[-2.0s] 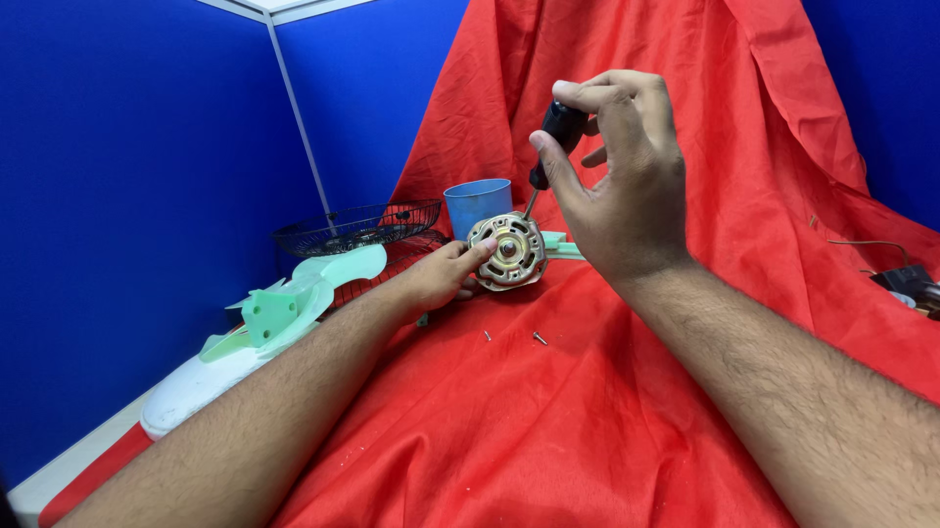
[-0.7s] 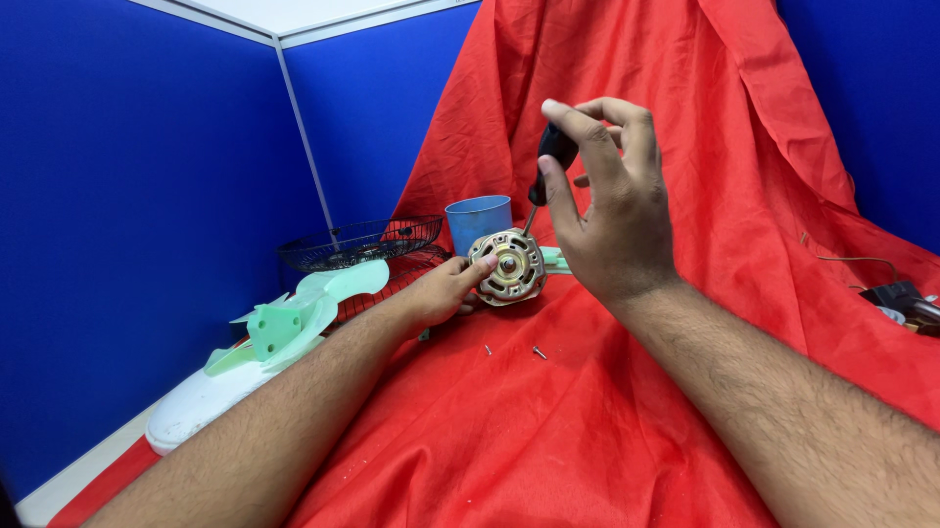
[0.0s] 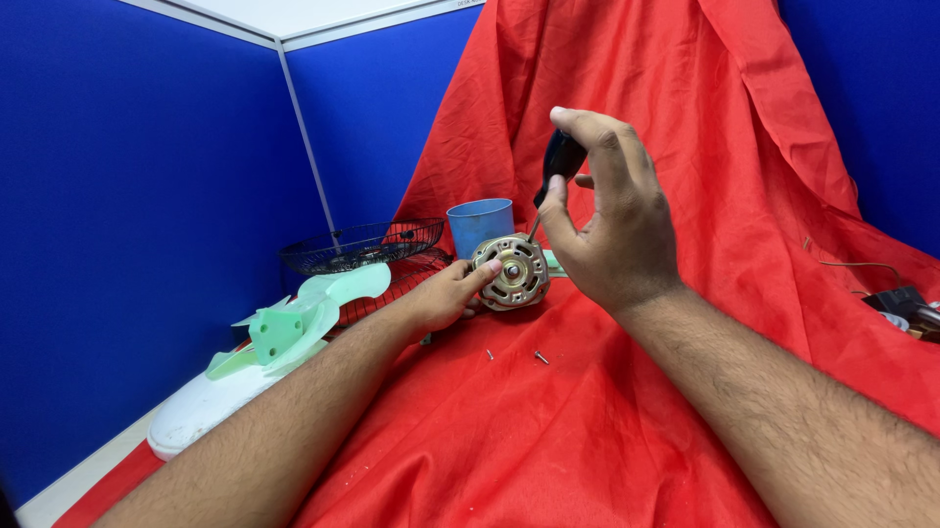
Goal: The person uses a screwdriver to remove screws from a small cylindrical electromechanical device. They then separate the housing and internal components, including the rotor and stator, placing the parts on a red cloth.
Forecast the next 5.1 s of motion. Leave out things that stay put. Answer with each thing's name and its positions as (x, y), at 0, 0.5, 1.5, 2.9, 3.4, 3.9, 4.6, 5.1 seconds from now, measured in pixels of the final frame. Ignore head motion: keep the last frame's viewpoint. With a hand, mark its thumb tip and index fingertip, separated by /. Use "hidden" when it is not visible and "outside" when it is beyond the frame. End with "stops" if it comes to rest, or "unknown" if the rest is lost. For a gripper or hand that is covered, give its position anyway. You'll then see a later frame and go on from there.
black-handled screwdriver: (548, 188) (556, 187) (588, 186) (557, 259) (621, 318) (600, 190) (522, 155) (553, 165)
left hand: (496, 261)/(485, 271) (497, 262)/(488, 275) (500, 261)/(490, 271) (500, 273)/(485, 267) (504, 274)/(489, 248) (500, 264)/(485, 253) (478, 243)/(478, 266) (476, 239)/(480, 264)
right hand: (553, 185)/(559, 117) (571, 163)/(598, 93) (579, 176)/(567, 124) (529, 278)/(546, 245) (526, 283)/(539, 256) (595, 197)/(592, 205) (517, 182)/(520, 94) (546, 139)/(592, 76)

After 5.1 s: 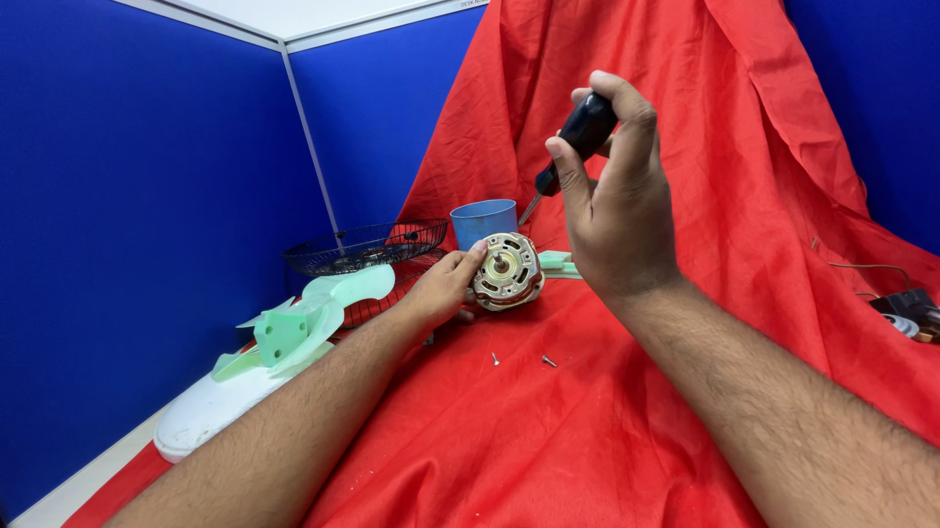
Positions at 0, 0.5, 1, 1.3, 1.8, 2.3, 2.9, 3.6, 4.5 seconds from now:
black-handled screwdriver: (557, 170) (554, 185) (553, 191) (552, 192) (547, 197) (546, 196) (530, 188) (527, 197) (530, 195)
right hand: (550, 145)/(595, 83) (554, 160)/(592, 95) (553, 166)/(584, 108) (550, 169)/(581, 112) (544, 172)/(575, 113) (544, 170)/(574, 113) (505, 193)/(528, 125) (519, 164)/(527, 123) (533, 165)/(530, 121)

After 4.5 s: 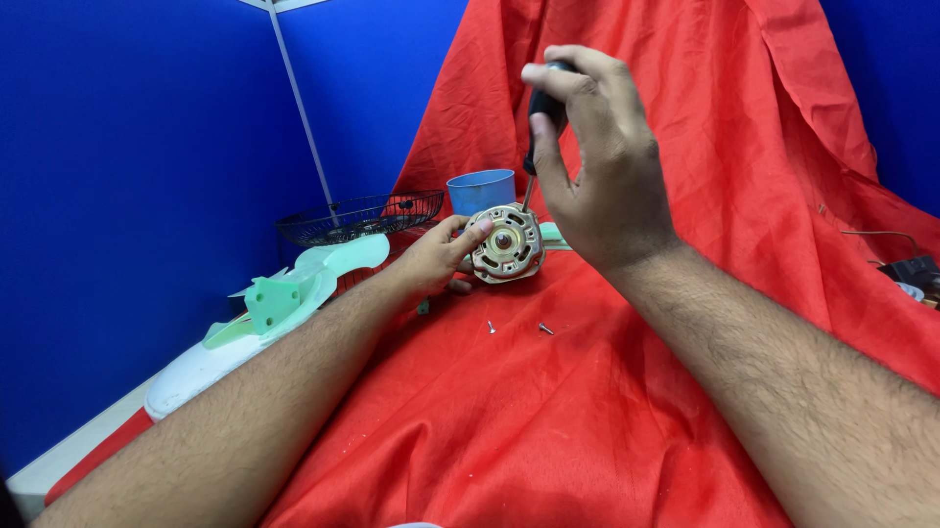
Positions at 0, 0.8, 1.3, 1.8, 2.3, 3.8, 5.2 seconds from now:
black-handled screwdriver: (535, 153) (540, 150) (540, 160) (539, 156) (563, 141) (599, 126) (598, 174)
left hand: (488, 220)/(483, 228) (488, 221)/(482, 228) (488, 220)/(481, 227) (490, 222)/(483, 226) (492, 227)/(483, 224) (498, 238)/(484, 223) (464, 277)/(481, 219)
right hand: (539, 120)/(536, 69) (529, 146)/(550, 75) (532, 134)/(541, 67) (536, 133)/(557, 37) (556, 131)/(588, 37) (594, 121)/(630, 45) (551, 148)/(576, 148)

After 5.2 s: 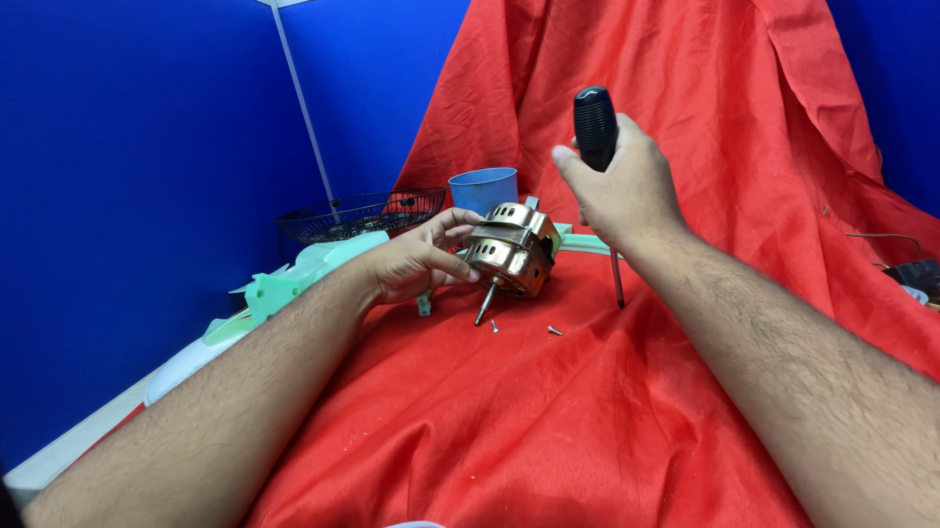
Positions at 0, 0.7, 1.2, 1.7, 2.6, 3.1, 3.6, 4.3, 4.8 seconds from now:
black-handled screwdriver: (601, 176) (576, 214) (610, 265) (609, 269) stops
left hand: (464, 277)/(482, 220) (465, 277)/(484, 220) (487, 249)/(491, 221) (515, 256)/(494, 216) stops
right hand: (554, 149)/(579, 150) (521, 220)/(543, 239) (529, 218)/(535, 238) (531, 222)/(538, 239) (534, 226)/(535, 237) (534, 227)/(541, 241) (532, 226)/(541, 243) (538, 213)/(539, 245) (538, 210)/(543, 243)

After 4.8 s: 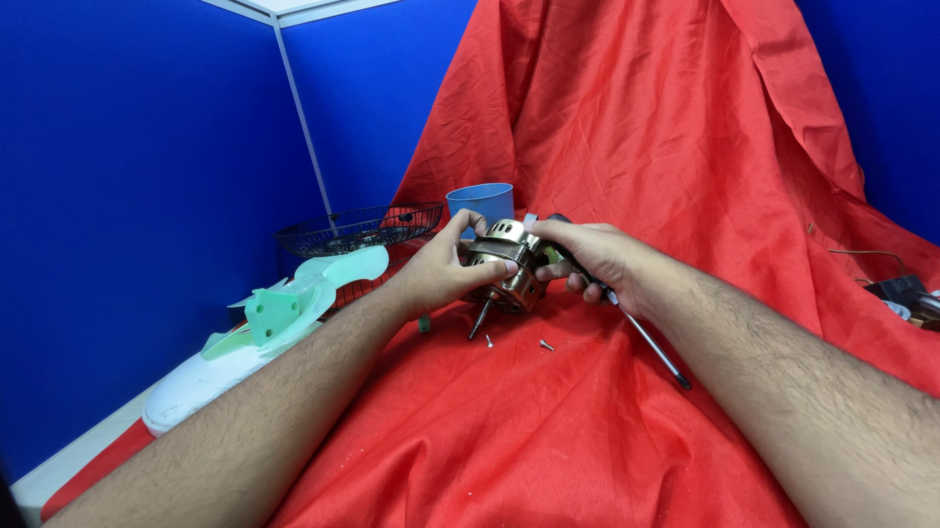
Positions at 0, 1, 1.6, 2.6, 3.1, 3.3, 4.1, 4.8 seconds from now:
black-handled screwdriver: (602, 287) (602, 282) (607, 286) (562, 222) (564, 226) (566, 224) (576, 249) (582, 253)
left hand: (511, 270)/(485, 239) (509, 268)/(484, 239) (512, 260)/(481, 239) (514, 273)/(485, 233) (522, 275)/(497, 209) (530, 282)/(521, 229) (525, 283)/(504, 224) (506, 247)/(499, 244)
right hand: (532, 223)/(538, 256) (540, 252)/(544, 252) (542, 254)/(546, 257) (537, 240)/(534, 226) (547, 249)/(545, 235) (551, 249)/(547, 233) (555, 272)/(562, 241) (555, 266)/(563, 262)

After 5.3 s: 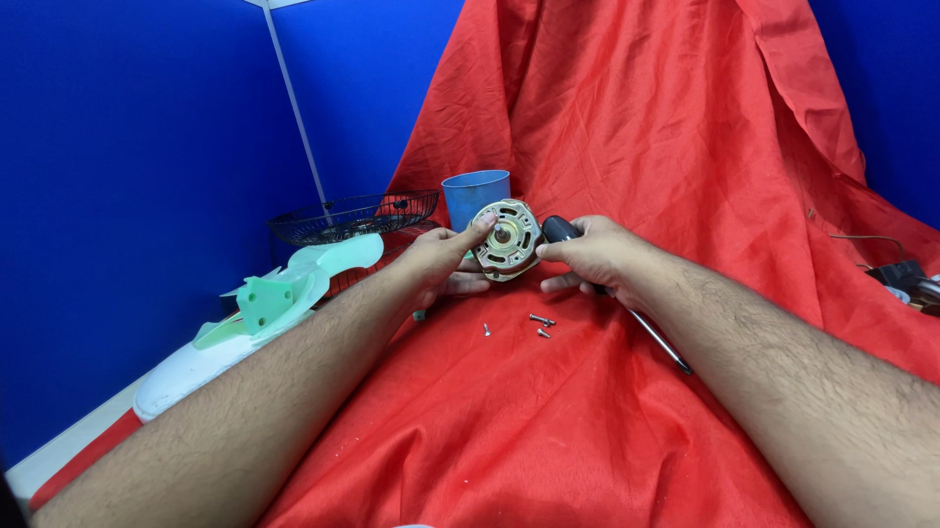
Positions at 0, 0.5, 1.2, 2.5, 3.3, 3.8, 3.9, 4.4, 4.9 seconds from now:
brass-colored fan motor: (507, 239) (513, 247) (507, 248) (488, 261) (503, 266) (498, 265) (497, 262) (506, 257) (487, 262)
left hand: (491, 216)/(474, 244) (500, 231)/(468, 238) (505, 225)/(464, 221) (505, 244)/(462, 230) (527, 254)/(488, 214) (519, 268)/(485, 231) (514, 268)/(474, 220) (508, 253)/(477, 230) (504, 258)/(475, 240)
right hand: (541, 248)/(547, 247) (546, 239)/(545, 251) (534, 233)/(533, 244) (525, 234)/(530, 243) (533, 243)/(535, 254) (532, 240)/(545, 249) (532, 231)/(540, 244) (545, 232)/(547, 244) (561, 200)/(562, 230)

